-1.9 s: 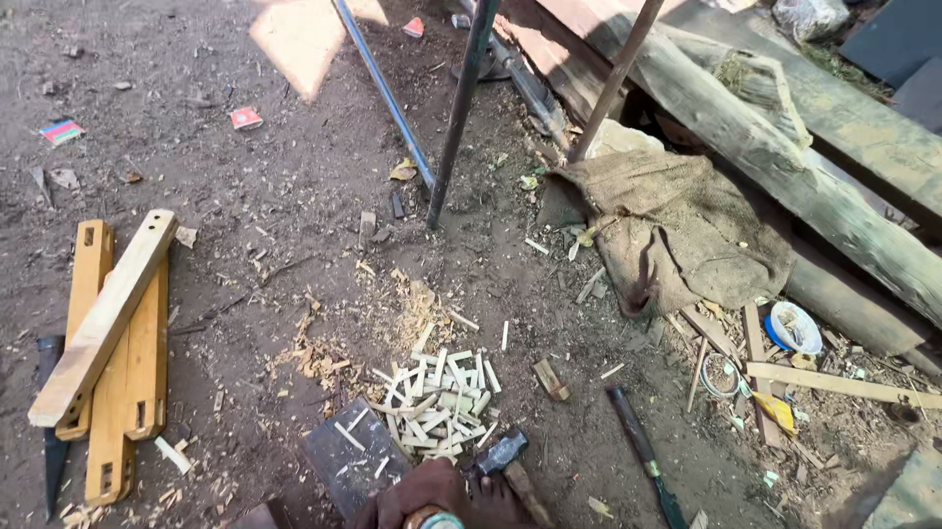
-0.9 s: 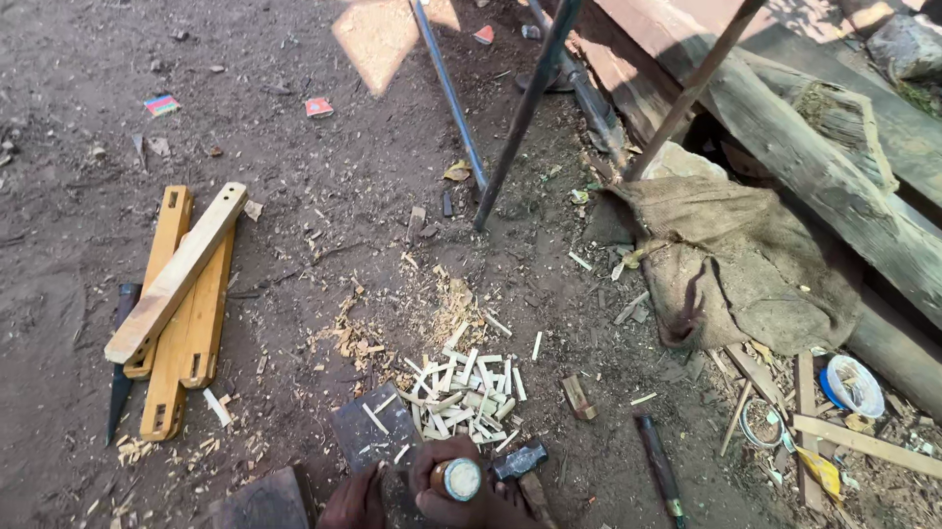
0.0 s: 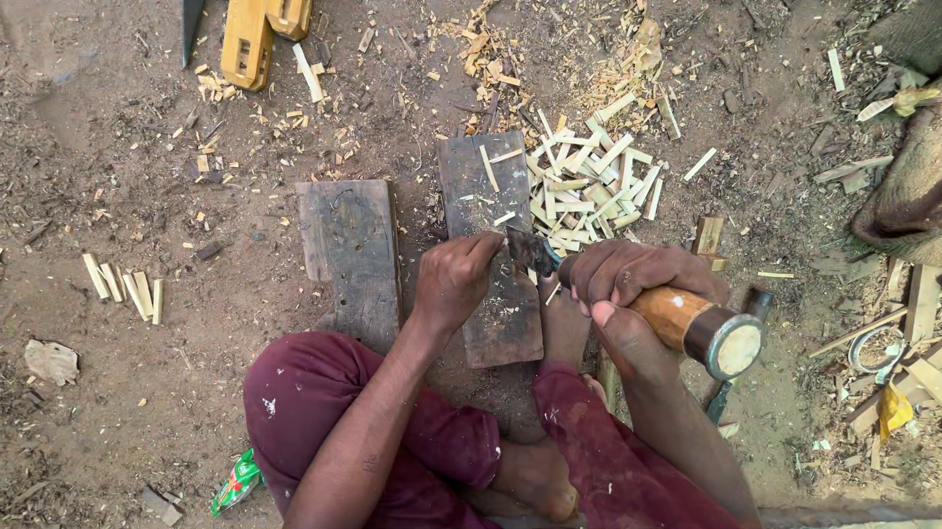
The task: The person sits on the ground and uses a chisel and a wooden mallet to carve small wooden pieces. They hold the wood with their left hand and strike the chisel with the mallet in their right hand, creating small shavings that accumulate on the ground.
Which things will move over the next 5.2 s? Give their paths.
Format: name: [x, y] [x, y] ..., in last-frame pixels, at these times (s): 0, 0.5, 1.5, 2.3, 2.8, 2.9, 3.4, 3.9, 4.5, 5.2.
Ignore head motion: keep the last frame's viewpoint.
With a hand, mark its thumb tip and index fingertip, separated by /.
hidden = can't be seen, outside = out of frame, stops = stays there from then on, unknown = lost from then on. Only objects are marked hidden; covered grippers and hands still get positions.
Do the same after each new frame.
wooden-handled chisel: [640, 298] [641, 306] [602, 288] [576, 272] [566, 236] [584, 244] [606, 284] [600, 283] [596, 281] [602, 275]
left hand: [492, 249]/[497, 239] [494, 246]/[502, 230] [494, 237]/[496, 228] [480, 253]/[490, 243] [474, 253]/[482, 242] [479, 251]/[484, 241] [482, 254]/[485, 239] [483, 251]/[487, 236] [488, 240]/[495, 225] [496, 245]/[496, 226]
right hand: [602, 304]/[628, 294] [601, 311]/[622, 313] [564, 293]/[577, 290] [537, 278]/[554, 274] [528, 242]/[545, 236] [546, 250]/[565, 241] [566, 288]/[585, 287] [556, 280]/[579, 275] [555, 280]/[573, 273] [560, 273]/[578, 269]

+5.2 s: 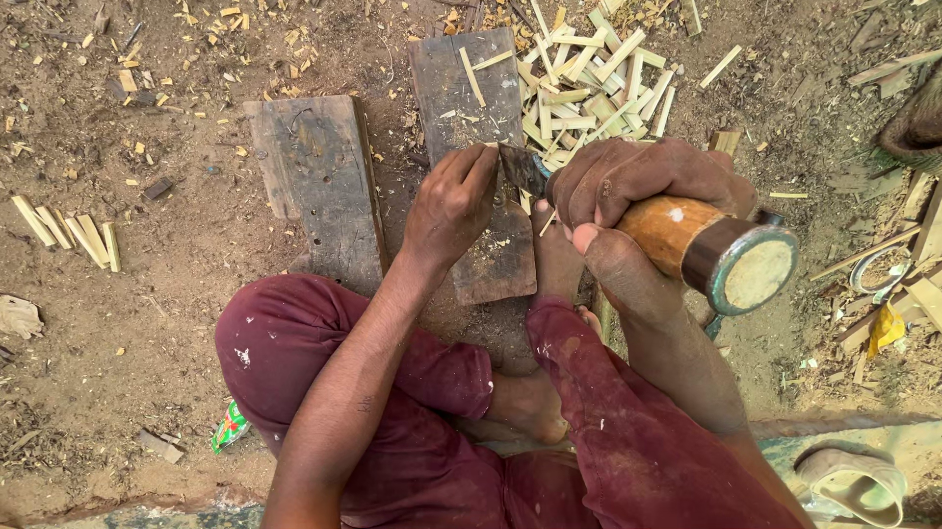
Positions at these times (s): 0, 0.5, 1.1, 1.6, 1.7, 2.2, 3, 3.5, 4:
wooden-handled chisel: [642, 223] [646, 223] [643, 220] [657, 236] [640, 216] [653, 238] [606, 187] [581, 167] [610, 196]
small pale wooden strip: [492, 147] [493, 147] [493, 144] [491, 145] [490, 145] [493, 155] [492, 151] [470, 142] [466, 142]
left hand: [491, 171]/[491, 149] [491, 170]/[492, 150] [496, 170]/[492, 148] [487, 163]/[492, 147] [485, 171]/[490, 151] [491, 174]/[494, 157] [485, 164]/[491, 148] [461, 138]/[464, 130] [436, 122]/[440, 113]
right hand: [587, 221]/[609, 215] [584, 220]/[612, 213] [583, 219]/[607, 211] [593, 224]/[623, 214] [580, 216]/[605, 205] [585, 234]/[608, 228] [543, 189]/[568, 177] [539, 176]/[556, 163] [564, 199]/[589, 190]

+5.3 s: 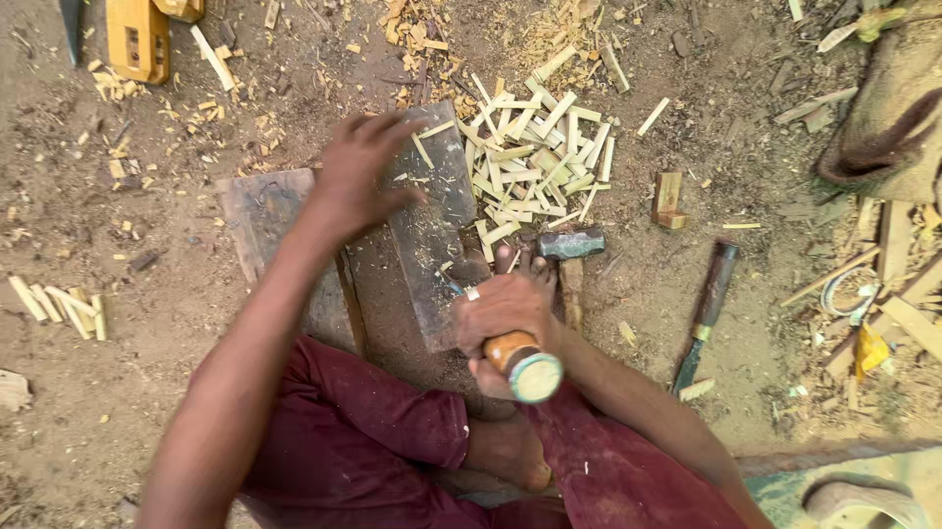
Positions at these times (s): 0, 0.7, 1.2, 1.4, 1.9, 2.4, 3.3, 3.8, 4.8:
wooden-handled chisel: [500, 338] [507, 350] [518, 340] [540, 319] [620, 275] [565, 244] [564, 239] [534, 252] [514, 217]
small pale wooden strip: hidden [466, 89] [436, 158] [420, 207] [451, 196] [457, 195] [451, 183] [449, 186] [458, 200]
left hand: [422, 202]/[421, 124] [487, 140]/[502, 145] [451, 163]/[437, 129] [430, 212]/[436, 192] [442, 204]/[444, 186] [451, 210]/[452, 193] [448, 213]/[451, 190] [447, 212]/[457, 188] [455, 213]/[453, 192]
right hand: [475, 367]/[479, 358] [480, 381]/[488, 370] [490, 368]/[494, 361] [513, 341]/[518, 341] [589, 280]/[621, 272] [532, 242]/[560, 229] [525, 237]/[552, 230] [507, 274]/[523, 254] [475, 223]/[485, 216]

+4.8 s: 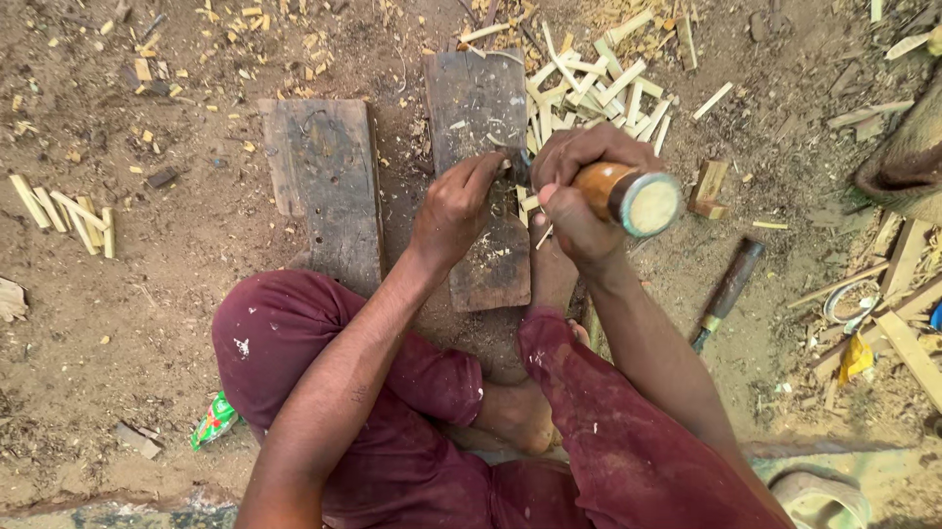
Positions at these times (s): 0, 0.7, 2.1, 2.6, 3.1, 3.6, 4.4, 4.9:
wooden-handled chisel: [592, 184] [668, 228] [656, 213] [587, 183] [693, 252] [666, 240] [629, 212] [659, 201]
small pale wooden strip: [505, 162] [500, 141] [505, 142] [501, 158] [506, 156] [500, 149] [505, 163] [502, 162]
left hand: [499, 175]/[501, 152] [481, 176]/[499, 152] [489, 171]/[501, 150] [491, 167]/[496, 148] [476, 172]/[499, 151] [493, 164]/[499, 149] [491, 168]/[495, 153] [479, 171]/[487, 154]
right hand: [548, 185]/[561, 179] [621, 226]/[654, 221] [578, 218]/[610, 204] [542, 193]/[562, 184] [641, 254]/[671, 242] [615, 239]/[643, 237] [579, 223]/[610, 206] [608, 200]/[641, 189]

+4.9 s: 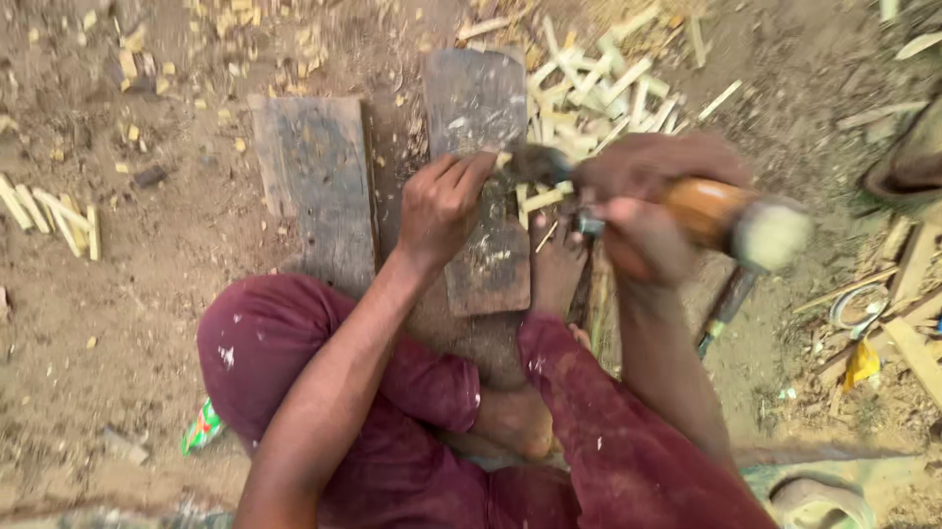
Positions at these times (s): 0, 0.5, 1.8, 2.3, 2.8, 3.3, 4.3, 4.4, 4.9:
wooden-handled chisel: [670, 201] [682, 243] [678, 234] [672, 222] [664, 223] [655, 217] [662, 259] [664, 259] [655, 223]
left hand: [478, 167]/[487, 150] [488, 163]/[495, 148] [489, 170]/[498, 149] [488, 172]/[498, 148] [497, 171]/[499, 150] stops
right hand: [617, 199]/[651, 189] [630, 239]/[665, 233] [625, 230]/[660, 222] [623, 220]/[658, 212] [618, 216]/[654, 211] [599, 211]/[634, 203] [590, 243]/[618, 235] [581, 237]/[604, 228] [596, 218]/[634, 203]

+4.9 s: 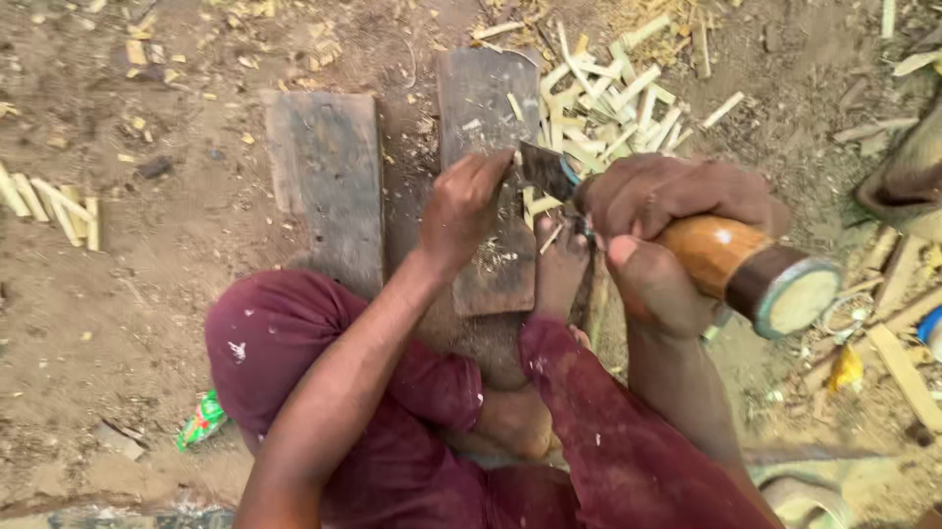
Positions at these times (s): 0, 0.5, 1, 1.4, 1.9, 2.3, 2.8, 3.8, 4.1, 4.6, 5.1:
wooden-handled chisel: [677, 238] [640, 233] [639, 203] [633, 189] [690, 254] [689, 254] [690, 255] [684, 257] [666, 267] [663, 235] [624, 199]
small pale wooden strip: [515, 156] [504, 163] [511, 161] [512, 168] [510, 157] [510, 152] [514, 154] [513, 153] [508, 165] [512, 161] [513, 179]
left hand: [504, 171]/[505, 152] [486, 187]/[498, 164] [489, 172]/[502, 154] [502, 184]/[508, 157] [501, 183]/[505, 160] [500, 181]/[505, 158] [501, 184]/[505, 158] [495, 186]/[507, 159] [501, 183]/[511, 166] [499, 169]/[504, 152] [510, 191]/[506, 170]
right hand: [619, 230]/[657, 218] [570, 241]/[602, 227] [581, 201]/[607, 192] [581, 189]/[597, 170] [640, 248]/[672, 242] [643, 248]/[677, 240] [625, 269]/[655, 254] [626, 266]/[654, 264] [610, 256]/[640, 244] [608, 258]/[641, 238] [569, 192]/[597, 186]

